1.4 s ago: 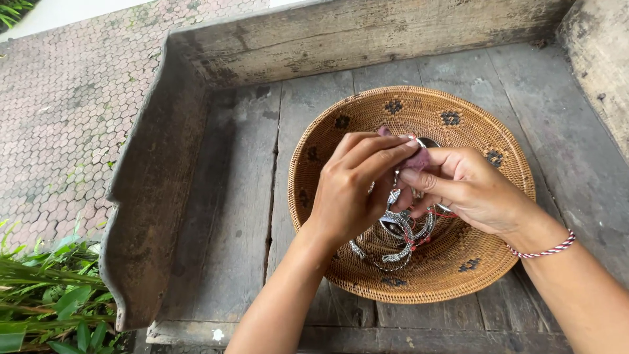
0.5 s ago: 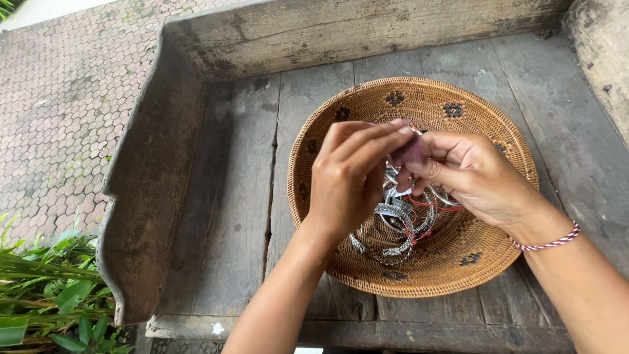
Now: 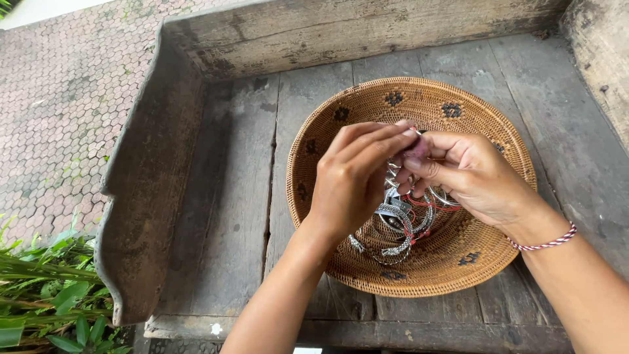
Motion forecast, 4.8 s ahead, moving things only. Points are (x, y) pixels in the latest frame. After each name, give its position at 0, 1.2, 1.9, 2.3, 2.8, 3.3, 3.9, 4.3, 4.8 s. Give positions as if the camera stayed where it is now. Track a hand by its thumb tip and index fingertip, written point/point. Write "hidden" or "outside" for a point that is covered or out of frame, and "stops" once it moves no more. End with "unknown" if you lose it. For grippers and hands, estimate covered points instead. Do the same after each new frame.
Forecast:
small purple polishing cloth: (414, 148) (386, 133) (420, 146) (406, 138) (395, 130) (387, 132) (387, 131) (395, 137) (368, 136)
silver bangles tied with red string: (401, 169) (401, 159) (407, 172) (404, 159) (403, 154) (402, 155) (400, 155) (401, 159) (389, 151)
left hand: (393, 153)/(412, 135) (368, 142)/(389, 125) (400, 164)/(417, 137) (379, 151)/(401, 129) (377, 148)/(394, 125) (372, 147)/(389, 122) (370, 148)/(385, 128) (382, 148)/(393, 131) (368, 141)/(362, 136)
right hand: (406, 168)/(403, 168) (407, 166)/(396, 176) (408, 166)/(407, 174) (408, 166)/(409, 177) (410, 167)/(414, 174) (411, 168)/(407, 173) (409, 171)/(405, 175) (406, 174)/(406, 182) (412, 166)/(403, 168)

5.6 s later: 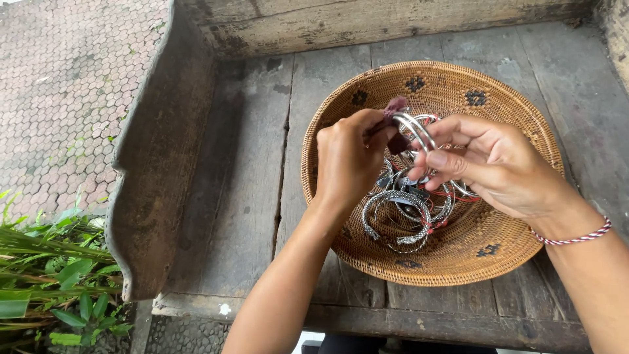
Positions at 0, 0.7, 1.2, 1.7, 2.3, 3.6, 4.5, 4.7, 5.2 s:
small purple polishing cloth: (393, 118) (418, 121) (435, 125) (410, 118) (406, 117) (442, 135) (424, 118) (401, 114) (391, 112)
silver bangles tied with red string: (413, 136) (428, 153) (424, 152) (418, 143) (420, 142) (431, 162) (424, 148) (414, 140) (414, 125)
left hand: (388, 129)/(387, 123) (403, 130)/(413, 119) (426, 140)/(435, 116) (395, 124)/(407, 113) (394, 127)/(397, 119) (428, 147)/(437, 130) (402, 132)/(419, 111) (389, 130)/(396, 118) (390, 118)/(389, 108)
right hand: (433, 162)/(424, 143) (436, 156)/(428, 154) (430, 158)/(420, 159) (425, 159)/(421, 171) (427, 168)/(410, 156) (423, 162)/(423, 175) (427, 162)/(419, 157) (425, 163)/(416, 160) (431, 152)/(419, 153)

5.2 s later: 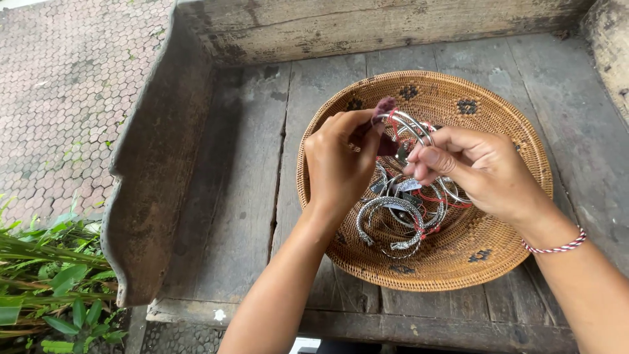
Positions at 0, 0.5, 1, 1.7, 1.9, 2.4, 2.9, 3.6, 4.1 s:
small purple polishing cloth: (382, 120) (418, 132) (432, 142) (393, 162) (399, 126) (432, 133) (409, 133) (408, 138) (368, 114)
silver bangles tied with red string: (405, 133) (418, 157) (414, 166) (402, 143) (411, 145) (435, 171) (424, 156) (407, 177) (399, 186)
left hand: (381, 127)/(380, 117) (397, 142)/(412, 126) (413, 147)/(422, 130) (394, 148)/(391, 147) (386, 133)/(396, 123) (420, 155)/(431, 128) (393, 148)/(405, 129) (395, 139)/(399, 141) (362, 109)/(370, 115)
right hand: (421, 159)/(410, 160) (422, 154)/(404, 156) (416, 166)/(412, 168) (421, 174)/(410, 169) (418, 170)/(407, 167) (431, 151)/(433, 178) (429, 138)/(413, 159) (428, 156)/(423, 174) (429, 181)/(421, 210)

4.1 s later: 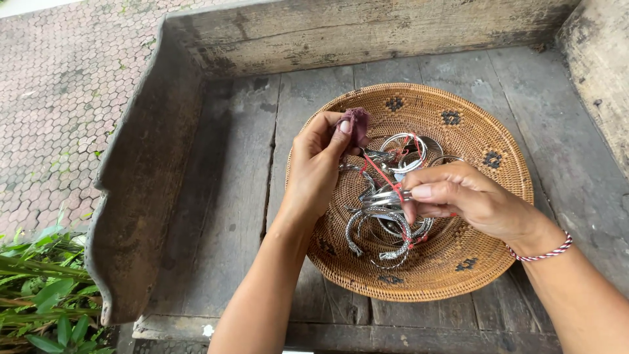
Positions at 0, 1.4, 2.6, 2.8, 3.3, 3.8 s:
small purple polishing cloth: (356, 127) (387, 142) (409, 153) (400, 139) (408, 154) (401, 142)
silver bangles tied with red string: (387, 198) (399, 143) (413, 131) (409, 143) (409, 133) (410, 142)
left hand: (350, 122)/(358, 127) (389, 155)/(396, 133) (392, 167)/(406, 164) (382, 152)/(390, 139) (391, 176)/(411, 167) (382, 156)/(391, 143)
right hand: (416, 193)/(410, 222) (427, 156)/(412, 168) (440, 135)/(427, 154) (435, 148)/(422, 165) (437, 144)/(420, 158) (439, 141)/(425, 157)

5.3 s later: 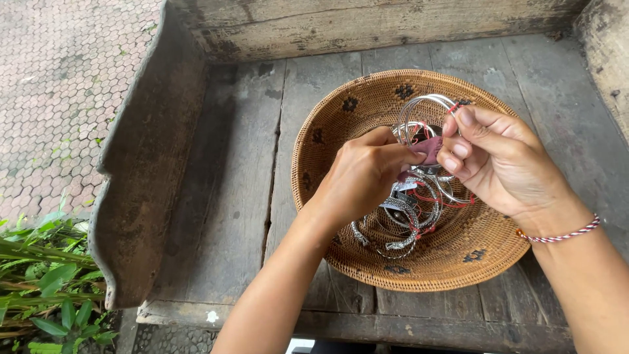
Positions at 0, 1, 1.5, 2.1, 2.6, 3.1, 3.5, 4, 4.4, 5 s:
small purple polishing cloth: (424, 151) (414, 137) (400, 108) (407, 105) (386, 110) (384, 122) (418, 111) (386, 116) (384, 111) (392, 149)
silver bangles tied with red string: (428, 123) (429, 124) (409, 144) (410, 145) (407, 142) (407, 140) (417, 141) (403, 142) stops
left hand: (406, 168)/(423, 159) (390, 151)/(408, 141) (371, 131)/(395, 115) (383, 126)/(403, 114) (374, 134)/(387, 118) (384, 139)/(386, 127) (393, 133)/(410, 119) (392, 140)/(389, 127) (396, 141)/(408, 117) (399, 154)/(394, 131)
right hand: (458, 117)/(451, 129) (465, 116)/(454, 121) (443, 138)/(429, 158) (432, 141)/(423, 159) (419, 148)/(413, 164) (422, 155)/(413, 169) (419, 149)/(415, 164) (420, 163)/(411, 174) (416, 154)/(411, 171) (421, 166)/(410, 175)

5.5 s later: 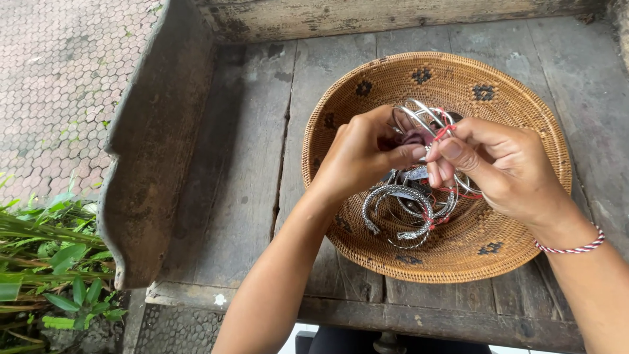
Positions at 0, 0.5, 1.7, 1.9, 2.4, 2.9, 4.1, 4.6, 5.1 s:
small purple polishing cloth: (405, 137) (398, 117) (399, 112) (397, 104) (411, 128) (400, 99) (402, 118) (389, 118) (402, 108)
left hand: (425, 155)/(417, 139) (411, 121)/(391, 118) (407, 122)/(395, 115) (409, 120)/(408, 119) (426, 141)/(411, 141) (416, 120)/(418, 118) (406, 119)/(403, 115) (409, 129)/(396, 105) (407, 120)/(407, 112)
right hand: (442, 147)/(433, 162) (438, 144)/(433, 163) (441, 144)/(435, 164) (441, 135)/(450, 161) (454, 149)/(436, 161) (437, 139)/(429, 163) (441, 143)/(428, 160) (433, 151)/(425, 170) (433, 146)/(426, 166)

